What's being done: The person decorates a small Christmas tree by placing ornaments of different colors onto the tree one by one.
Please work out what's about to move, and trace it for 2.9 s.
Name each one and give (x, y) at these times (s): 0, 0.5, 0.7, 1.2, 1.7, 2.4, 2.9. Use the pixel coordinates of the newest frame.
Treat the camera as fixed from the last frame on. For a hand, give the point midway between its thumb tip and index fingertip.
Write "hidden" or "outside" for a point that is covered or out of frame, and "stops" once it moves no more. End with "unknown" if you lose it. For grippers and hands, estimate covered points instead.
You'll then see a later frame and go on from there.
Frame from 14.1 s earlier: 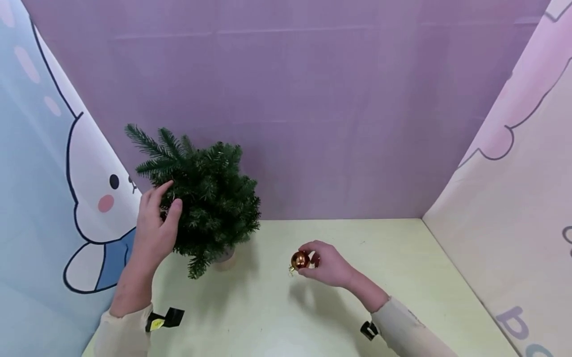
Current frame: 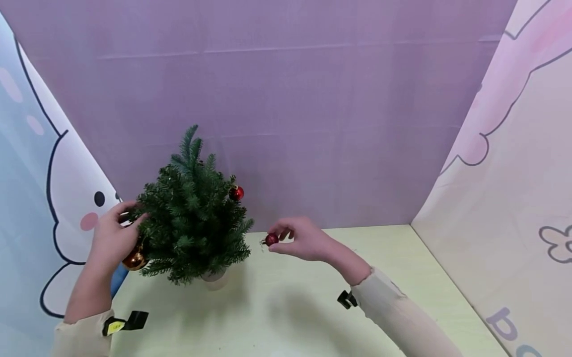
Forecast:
small red ball ornament: (272, 239) (260, 227) (257, 222) (247, 216) (235, 214) (229, 211) (229, 217)
left hand: (141, 207) (135, 197) (142, 198) (141, 199) (185, 221) (217, 219) (211, 224)
right hand: (268, 245) (256, 232) (252, 228) (241, 220) (230, 219) (223, 213) (223, 219)

